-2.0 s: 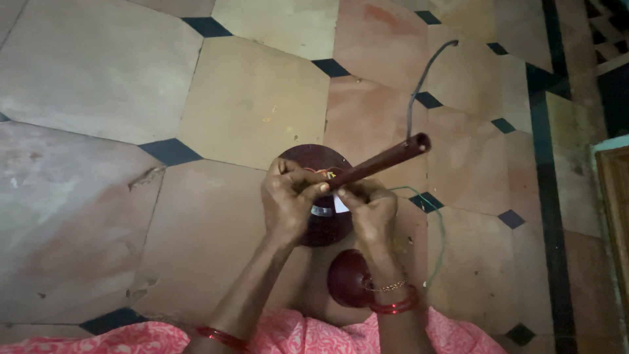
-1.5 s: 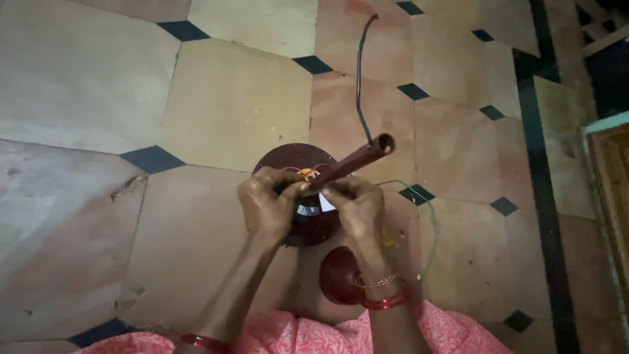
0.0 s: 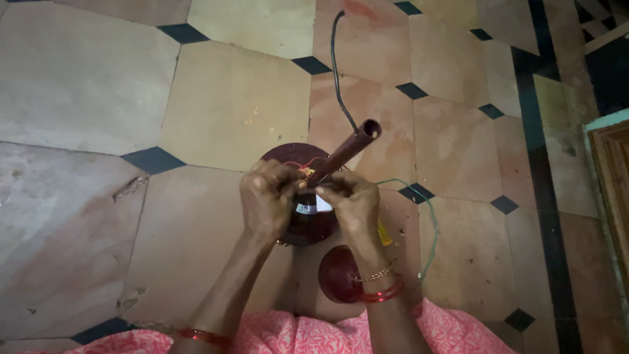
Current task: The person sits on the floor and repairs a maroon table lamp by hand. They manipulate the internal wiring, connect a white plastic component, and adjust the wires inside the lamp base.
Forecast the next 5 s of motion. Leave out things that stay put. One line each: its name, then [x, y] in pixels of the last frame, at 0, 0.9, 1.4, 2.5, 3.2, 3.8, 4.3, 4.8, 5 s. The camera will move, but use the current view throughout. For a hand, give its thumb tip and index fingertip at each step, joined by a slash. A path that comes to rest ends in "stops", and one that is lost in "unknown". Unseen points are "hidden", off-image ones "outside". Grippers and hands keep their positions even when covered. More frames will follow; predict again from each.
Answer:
maroon metal rod with black cable: [342, 155] [341, 152] [341, 149] [339, 146] [334, 145] [335, 147] [340, 147] [341, 143] [336, 142]
left hand: [299, 180]/[296, 176] [296, 180]/[297, 169] [298, 176]/[293, 178] [292, 183]/[289, 163] [303, 176]/[293, 174] [300, 184]/[301, 171] stops
right hand: [317, 191]/[322, 180] [314, 190]/[324, 178] [314, 189]/[320, 176] [316, 186]/[324, 174] [313, 184]/[318, 174] [321, 179]/[326, 174] [319, 185]/[328, 177] [315, 176]/[321, 171] [318, 181]/[325, 171]

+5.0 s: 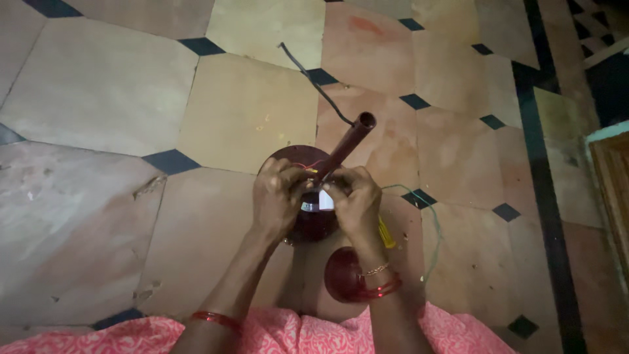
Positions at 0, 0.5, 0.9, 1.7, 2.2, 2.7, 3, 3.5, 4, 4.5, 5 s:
left hand: [309, 183]/[310, 173] [314, 189]/[316, 161] [320, 188]/[321, 167] [316, 191]/[317, 169] [316, 189]/[317, 174] [318, 187]/[318, 171] [319, 192]/[320, 172] stops
right hand: [326, 186]/[333, 177] [350, 181]/[347, 170] [342, 183]/[339, 172] [334, 178]/[333, 172] [333, 183]/[334, 173] [334, 185]/[338, 178] [334, 185]/[337, 181] [332, 184]/[336, 179] [330, 184]/[335, 172] [330, 183]/[335, 180] [331, 183]/[334, 179]

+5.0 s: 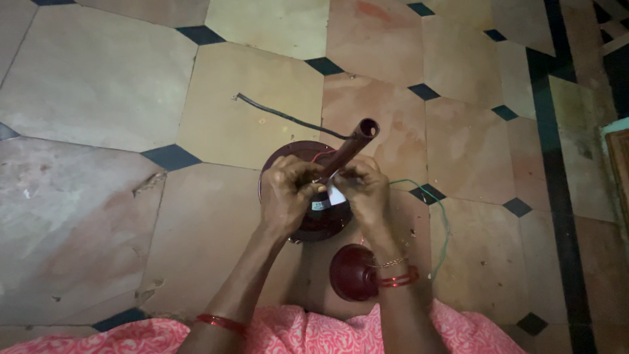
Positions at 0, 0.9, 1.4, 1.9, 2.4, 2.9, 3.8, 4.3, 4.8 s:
right hand: [333, 177]/[336, 172] [331, 175]/[334, 173] [331, 177]/[332, 171] [332, 176]/[332, 171] [335, 175]/[335, 167] [336, 176]/[335, 163] [335, 174]/[332, 163] [331, 170]/[331, 159] [331, 170]/[330, 155]

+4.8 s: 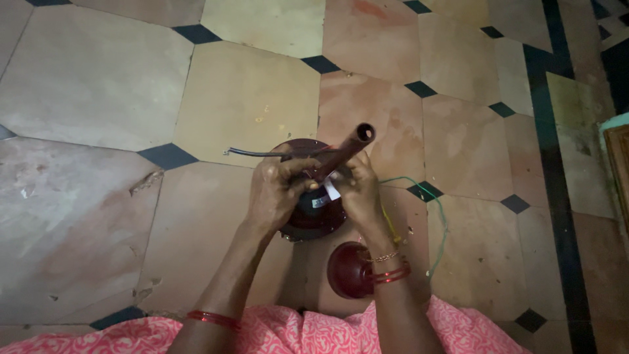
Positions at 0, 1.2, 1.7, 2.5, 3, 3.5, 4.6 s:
left hand: [313, 186]/[313, 162] [316, 183]/[313, 157] [315, 186]/[317, 159] [315, 183]/[318, 160] [313, 182]/[317, 155] [315, 190]/[317, 163] [312, 186]/[304, 177]

